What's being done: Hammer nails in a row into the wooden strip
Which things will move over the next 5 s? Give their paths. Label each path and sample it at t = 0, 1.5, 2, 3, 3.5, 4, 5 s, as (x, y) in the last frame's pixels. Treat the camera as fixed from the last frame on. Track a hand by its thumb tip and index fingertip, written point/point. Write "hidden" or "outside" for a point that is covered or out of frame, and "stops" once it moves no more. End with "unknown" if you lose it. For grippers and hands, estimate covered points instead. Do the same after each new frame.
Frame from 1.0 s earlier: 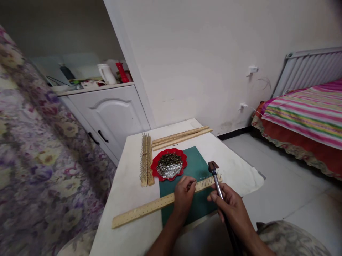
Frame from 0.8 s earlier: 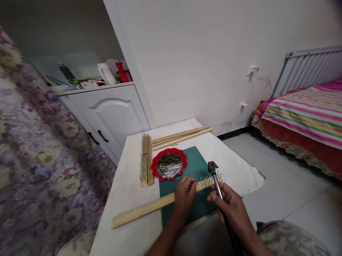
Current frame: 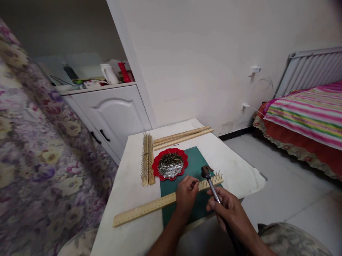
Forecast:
steel nail: hidden hidden hidden hidden (205, 203) (204, 199) (198, 185)
left hand: (196, 183)/(199, 186) (189, 189)/(191, 189) (169, 174)/(170, 175) (171, 172)/(171, 173) (199, 207)/(202, 211) (202, 201)/(202, 200) (197, 187)/(199, 190)

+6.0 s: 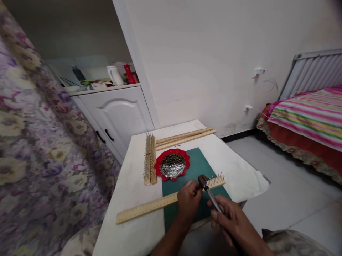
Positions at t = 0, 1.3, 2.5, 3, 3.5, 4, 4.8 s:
claw hammer: (214, 201) (216, 195) (213, 192) (215, 193) (219, 192) (218, 193) (214, 195)
steel nail: hidden hidden (201, 201) (204, 200) (194, 186) (196, 184) (197, 184)
left hand: (199, 190)/(202, 192) (170, 175)/(171, 175) (190, 207)/(195, 209) (200, 197)/(200, 200) (194, 186)/(195, 188) (196, 183)/(198, 187) (196, 184)/(198, 187)
right hand: (211, 209)/(210, 206) (212, 201)/(212, 200) (206, 194)/(207, 189) (209, 197)/(209, 192) (212, 193)/(211, 190) (212, 195)/(211, 192) (209, 201)/(209, 198)

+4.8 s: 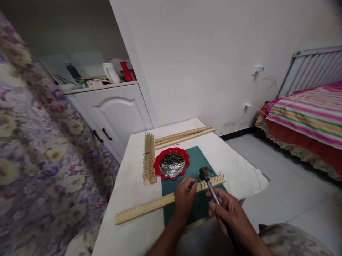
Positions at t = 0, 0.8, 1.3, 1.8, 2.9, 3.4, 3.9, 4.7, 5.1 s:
claw hammer: (214, 195) (208, 200) (213, 195) (208, 200) (210, 199) (211, 198) (210, 196) (214, 196) (216, 195)
steel nail: hidden hidden hidden hidden hidden hidden (168, 169) (208, 204) (199, 196)
left hand: (196, 183)/(198, 186) (194, 186)/(195, 190) (196, 186)/(198, 188) (195, 185)/(196, 189) (167, 174)/(169, 175) (169, 170)/(170, 172) (167, 163)/(168, 165) (204, 205)/(208, 209) (198, 198)/(200, 199)
right hand: (209, 201)/(209, 197) (204, 205)/(204, 201) (209, 200)/(208, 196) (204, 206)/(204, 203) (206, 204)/(206, 201) (206, 204)/(206, 201) (205, 202)/(205, 199) (208, 202)/(209, 198) (211, 199)/(209, 195)

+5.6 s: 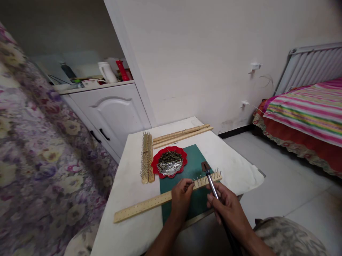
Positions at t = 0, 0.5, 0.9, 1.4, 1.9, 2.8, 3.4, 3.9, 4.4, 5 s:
claw hammer: (214, 190) (212, 191) (208, 197) (208, 199) (215, 191) (210, 191) (209, 191) (213, 188) stops
steel nail: hidden hidden hidden hidden hidden hidden hidden (202, 196) (202, 199) (188, 182)
left hand: (193, 184)/(195, 185) (194, 186)/(196, 187) (193, 186)/(195, 190) (193, 187)/(195, 190) (191, 188)/(193, 188) (168, 172)/(169, 172) (168, 169)/(169, 171) (194, 197)/(197, 201) (201, 202)/(200, 202) (188, 181)/(189, 184)
right hand: (208, 193)/(207, 189) (208, 196)/(207, 193) (205, 205)/(205, 203) (205, 206)/(204, 202) (211, 196)/(209, 193) (207, 197)/(206, 194) (206, 197)/(206, 195) (206, 192)/(207, 188) (207, 195)/(207, 190) (209, 193)/(208, 189)

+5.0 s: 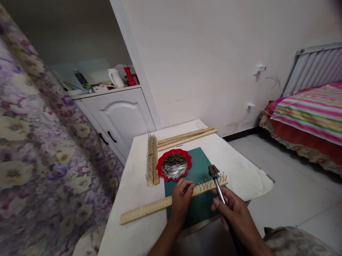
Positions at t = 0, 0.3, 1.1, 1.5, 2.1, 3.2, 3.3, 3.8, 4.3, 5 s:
claw hammer: (220, 193) (219, 194) (207, 198) (206, 201) (213, 196) (210, 196) (210, 196) (215, 193) (217, 193) (219, 193)
steel nail: hidden hidden hidden hidden hidden hidden hidden (207, 204) (206, 205) (194, 190)
left hand: (193, 184)/(194, 187) (195, 186)/(197, 189) (195, 187)/(196, 190) (194, 188)/(196, 191) (188, 185)/(190, 185) (177, 171)/(178, 173) (178, 171)/(178, 173) (202, 210)/(207, 212) (201, 205)/(202, 208) (193, 191)/(195, 193)
right hand: (215, 197)/(214, 193) (214, 198)/(214, 195) (204, 205)/(203, 203) (202, 208)/(202, 205) (209, 203)/(209, 199) (206, 202)/(207, 200) (205, 202)/(207, 200) (208, 198)/(209, 193) (210, 199)/(210, 193) (212, 195)/(213, 192)

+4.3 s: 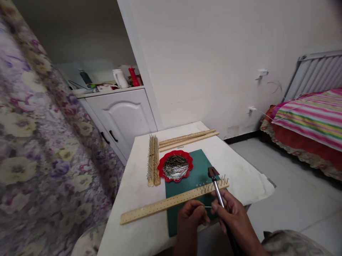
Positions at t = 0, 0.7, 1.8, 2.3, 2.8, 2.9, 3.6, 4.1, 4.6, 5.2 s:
claw hammer: (219, 196) (221, 195) (212, 203) (211, 207) (218, 200) (220, 197) (217, 196) (216, 197) stops
steel nail: (208, 207) (196, 191) (199, 191) (198, 193) hidden hidden hidden hidden hidden hidden
left hand: (203, 207)/(203, 209) (195, 192)/(197, 194) (198, 193)/(199, 197) (196, 193)/(198, 198) (192, 198)/(194, 192) (188, 201)/(190, 192) (179, 176)/(181, 177) (179, 171)/(179, 173) stops
right hand: (212, 200)/(212, 194) (214, 197)/(215, 194) (209, 212)/(209, 209) (208, 217)/(207, 213) (215, 206)/(214, 202) (215, 203)/(215, 201) (214, 203)/(214, 201) (212, 203)/(212, 202) (211, 203)/(211, 201) (209, 203)/(210, 200)

